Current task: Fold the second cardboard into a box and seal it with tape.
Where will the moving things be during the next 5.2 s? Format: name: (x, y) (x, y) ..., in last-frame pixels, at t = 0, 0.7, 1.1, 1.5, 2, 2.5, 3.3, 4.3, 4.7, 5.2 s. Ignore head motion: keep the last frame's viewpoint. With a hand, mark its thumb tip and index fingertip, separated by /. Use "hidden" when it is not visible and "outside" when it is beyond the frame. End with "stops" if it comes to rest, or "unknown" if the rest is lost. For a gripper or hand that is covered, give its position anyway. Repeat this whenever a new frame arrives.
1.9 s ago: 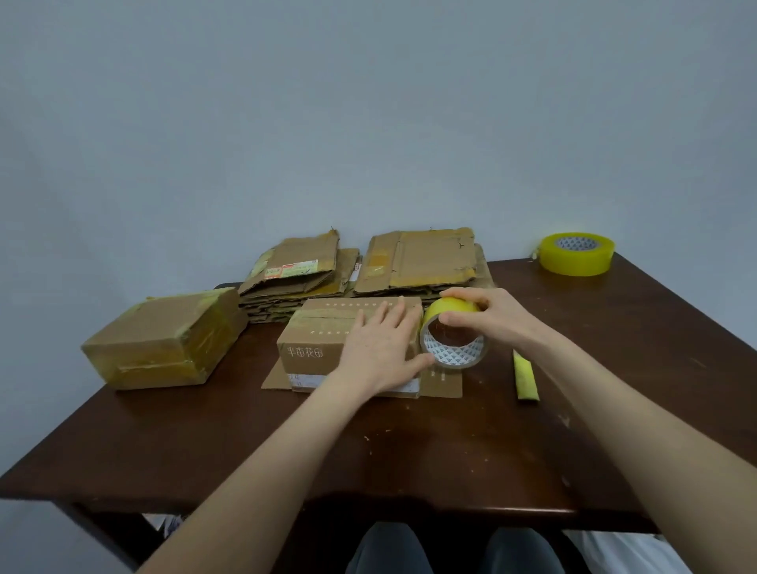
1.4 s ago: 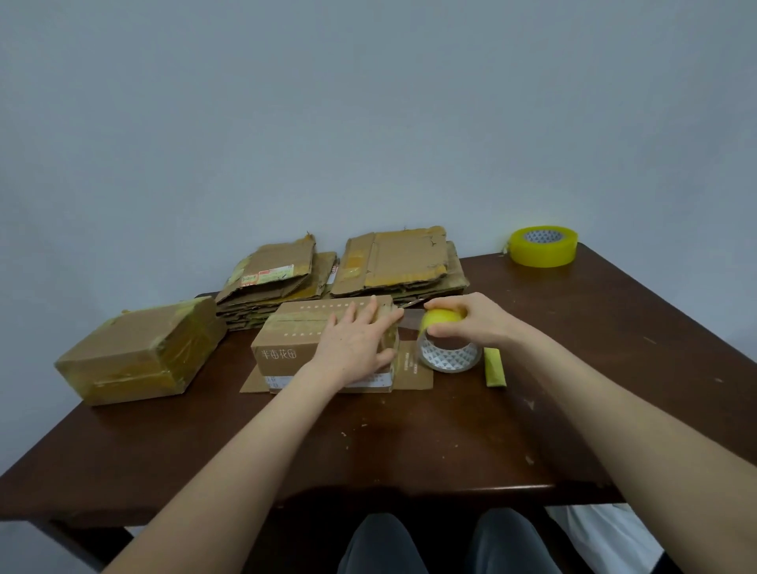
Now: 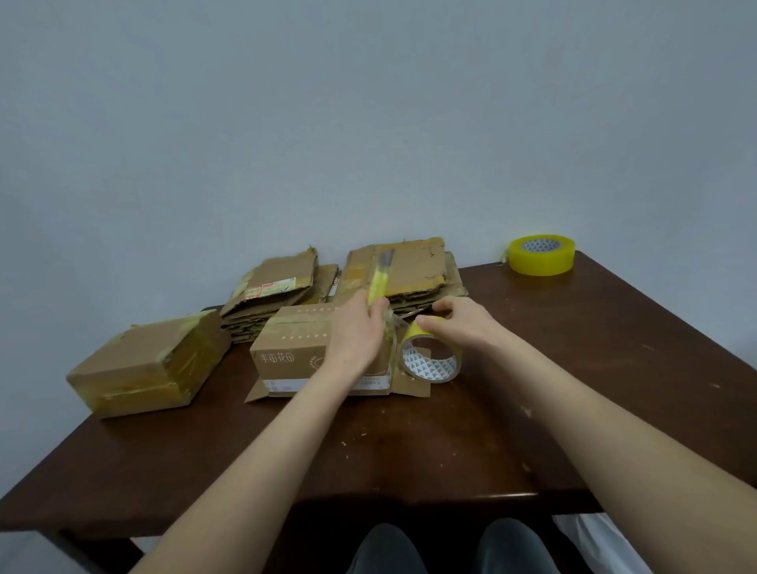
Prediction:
thin yellow tape roll: (429, 350) (464, 345) (460, 349) (460, 350) (462, 348) (462, 350) (461, 359) (549, 312) (544, 314) (542, 312)
yellow utility knife: (380, 281) (375, 299) (386, 295) (393, 324) (399, 328) (401, 329) (402, 330) (501, 363) (493, 368) (493, 368)
left hand: (380, 290)/(381, 306) (371, 308)/(377, 316) (379, 302)/(386, 300) (393, 320)/(386, 323) (398, 325)/(390, 335) (401, 327)/(389, 332) (399, 328)/(390, 326) (503, 332)/(502, 327) (520, 287)/(516, 270) (500, 282)/(501, 271)
right hand: (415, 317)/(431, 311) (431, 323)/(434, 314) (430, 321)/(427, 324) (435, 314)/(433, 320) (436, 315)/(434, 322) (438, 315)/(433, 324) (437, 317)/(435, 324) (543, 273)/(538, 279) (530, 280)/(527, 285) (531, 276)/(527, 282)

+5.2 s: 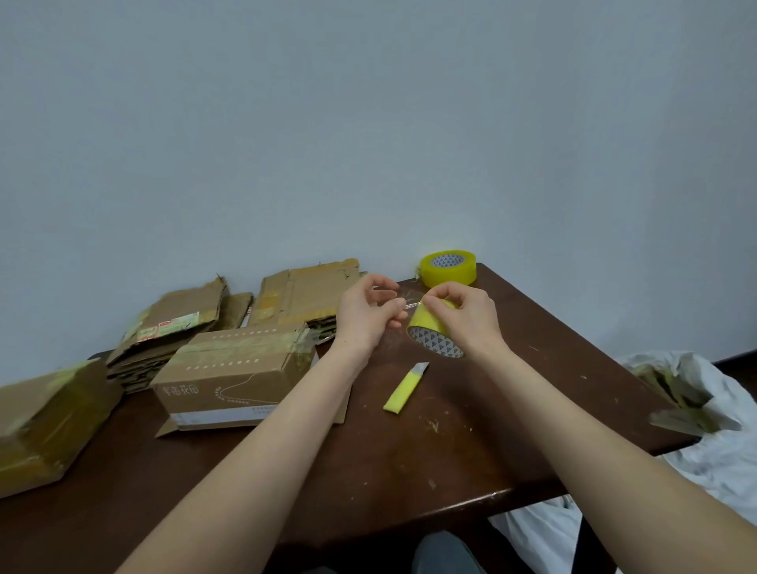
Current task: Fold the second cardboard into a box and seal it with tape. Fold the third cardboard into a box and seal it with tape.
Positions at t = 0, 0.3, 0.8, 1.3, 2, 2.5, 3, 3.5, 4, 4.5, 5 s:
printed cardboard box with white label: (237, 376) (237, 376) (237, 376) (237, 376) (253, 382) (264, 384) (240, 356) (59, 309) (0, 381) outside outside
thin yellow tape roll: (436, 329) (430, 334) (424, 334) (420, 318) (430, 347) stops
left hand: (399, 303)/(399, 292) (391, 300)/(382, 291) (401, 308)/(403, 311) (394, 290)/(391, 310) (211, 342)/(201, 334) (199, 352)/(205, 373) (149, 351)/(147, 350) outside outside (176, 334)/(167, 315) (279, 295)/(254, 303)
right hand: (427, 295)/(424, 301) (421, 295)/(419, 301) (411, 301)/(412, 307) (409, 299)/(413, 279) (253, 346)/(291, 314) (286, 340)/(324, 322) (258, 330)/(290, 320) (86, 315)/(121, 282) (34, 393)/(44, 342) (198, 324)/(206, 302) (343, 279)/(356, 289)

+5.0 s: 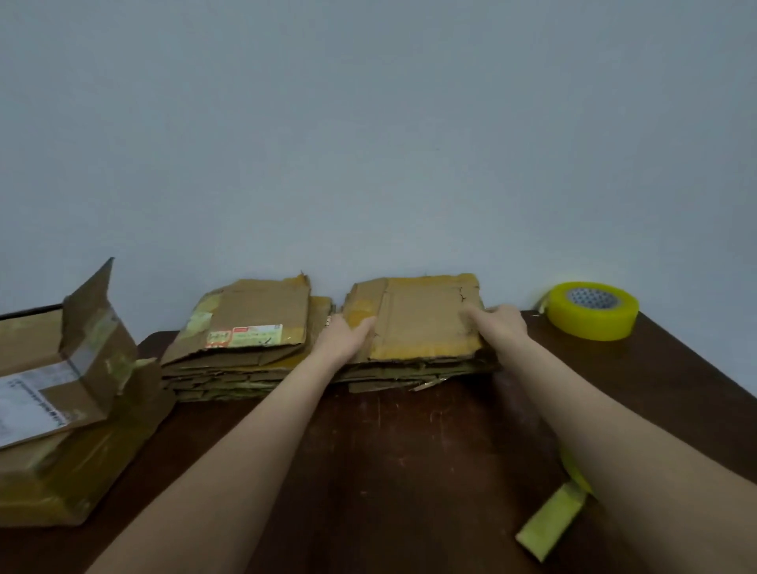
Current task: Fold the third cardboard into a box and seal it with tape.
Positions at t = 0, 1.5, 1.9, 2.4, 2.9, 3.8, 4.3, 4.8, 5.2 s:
thin yellow tape roll: (577, 467) (577, 467) (577, 467) (577, 467) (577, 467) (577, 467) (593, 407) (426, 360) (398, 374)
plain cardboard box with yellow-taped flaps: (414, 317) (370, 536) (390, 528) (399, 551) (370, 527) (389, 525) (401, 526) (391, 534) (375, 540)
left hand: (373, 315)/(337, 315) (303, 454)/(310, 384) (328, 413)/(337, 376) (322, 432)/(363, 426) (398, 469)/(389, 387) (407, 457)/(405, 387) (404, 454)/(397, 381) (394, 463)/(386, 378) (330, 345)/(337, 384)
right hand: (461, 309)/(472, 323) (431, 453)/(446, 376) (437, 421)/(473, 319) (423, 467)/(411, 399) (404, 472)/(409, 392) (541, 405)/(531, 375) (631, 426)/(614, 392) (452, 316)/(438, 347) (400, 324)/(413, 364)

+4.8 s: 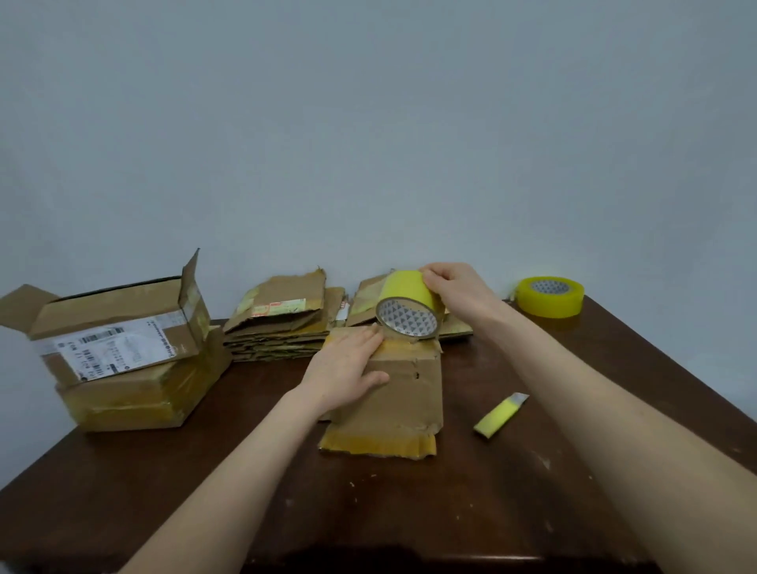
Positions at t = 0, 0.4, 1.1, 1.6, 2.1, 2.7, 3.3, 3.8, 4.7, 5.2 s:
thin yellow tape roll: (409, 304) (391, 316) (367, 315) (360, 316) (365, 320) (362, 321) (390, 319) (421, 321) (483, 332) (480, 353)
plain cardboard box with yellow-taped flaps: (386, 388) (376, 388) (376, 388) (376, 388) (376, 388) (376, 388) (386, 391) (391, 393) (401, 387) (393, 383)
left hand: (389, 371)/(385, 321) (349, 293)/(353, 319) (328, 308)/(335, 325) (305, 319)/(312, 329) (312, 342)/(316, 355) (322, 332)/(317, 320) (363, 353)/(358, 320) (396, 365)/(376, 313) (402, 366)/(397, 321) (470, 367)/(447, 317)
right hand: (423, 272)/(415, 290) (393, 280)/(401, 304) (339, 298)/(349, 278) (336, 298)/(350, 284) (344, 304)/(363, 290) (341, 300)/(359, 287) (368, 300)/(378, 282) (398, 297)/(409, 283) (460, 311)/(459, 296) (465, 332)/(462, 314)

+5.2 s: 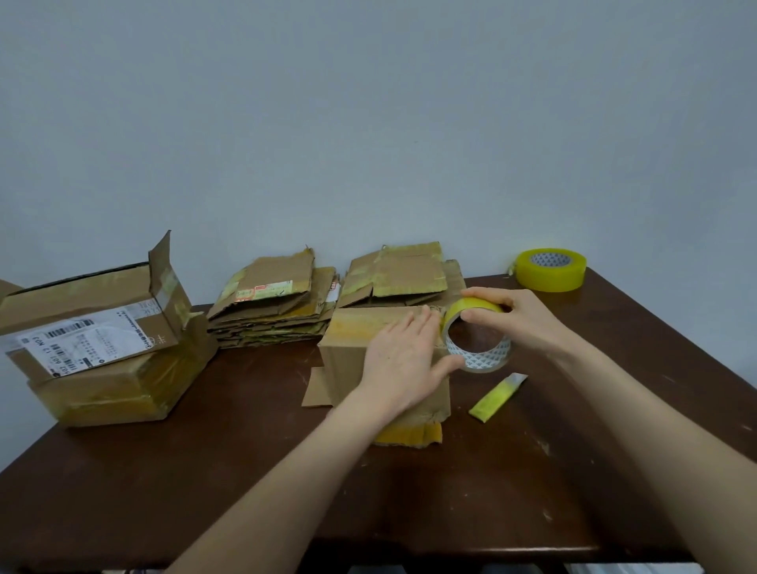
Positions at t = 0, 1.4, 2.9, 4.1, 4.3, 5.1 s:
thin yellow tape roll: (477, 335) (470, 355) (467, 360) (488, 381) (485, 375) (481, 376)
yellow utility knife: (498, 398) (498, 398) (415, 274) (411, 326) (415, 337) (411, 342)
plain cardboard box with yellow-taped flaps: (383, 370) (344, 362) (339, 348) stops
left hand: (465, 351)/(441, 297) (400, 347)/(398, 305) (414, 276)/(406, 284) (415, 327)/(414, 321) (416, 337)/(414, 314) (414, 338)/(410, 328)
right hand: (460, 313)/(457, 293) (453, 343)/(450, 317) (439, 319)/(445, 320) (465, 331)/(459, 340) (463, 326)/(458, 332) (464, 326)/(454, 332)

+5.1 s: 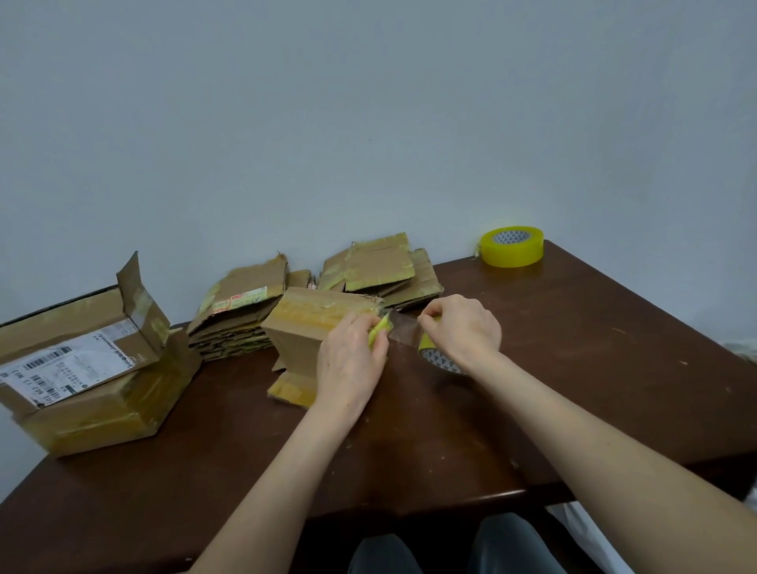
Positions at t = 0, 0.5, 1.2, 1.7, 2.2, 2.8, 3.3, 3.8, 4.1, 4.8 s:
thin yellow tape roll: (445, 349) (441, 347) (458, 327) (501, 307) (524, 310) (518, 303) (495, 313) (502, 339) stops
yellow utility knife: (380, 328) (380, 330) (387, 331) (418, 398) stops
plain cardboard box with yellow-taped flaps: (315, 344) (315, 344) (315, 344) (315, 344) (315, 344) (315, 344) (315, 344) (312, 347) (316, 349) (177, 350)
left hand: (381, 322)/(377, 314) (381, 321)/(380, 312) (384, 338)/(379, 331) (461, 278)/(446, 263) (479, 273)/(490, 269) (487, 279)/(491, 280) (442, 265)/(426, 255) (289, 294)/(285, 291) (307, 298)/(285, 313) (105, 344)/(110, 345)
right hand: (427, 306)/(419, 313) (424, 309)/(418, 315) (444, 285)/(442, 291) (489, 270)/(486, 275) (508, 291)/(510, 268) (509, 285)/(505, 269) (485, 303)/(481, 290) (320, 304)/(338, 286) (325, 301)/(380, 283) (212, 331)/(232, 292)

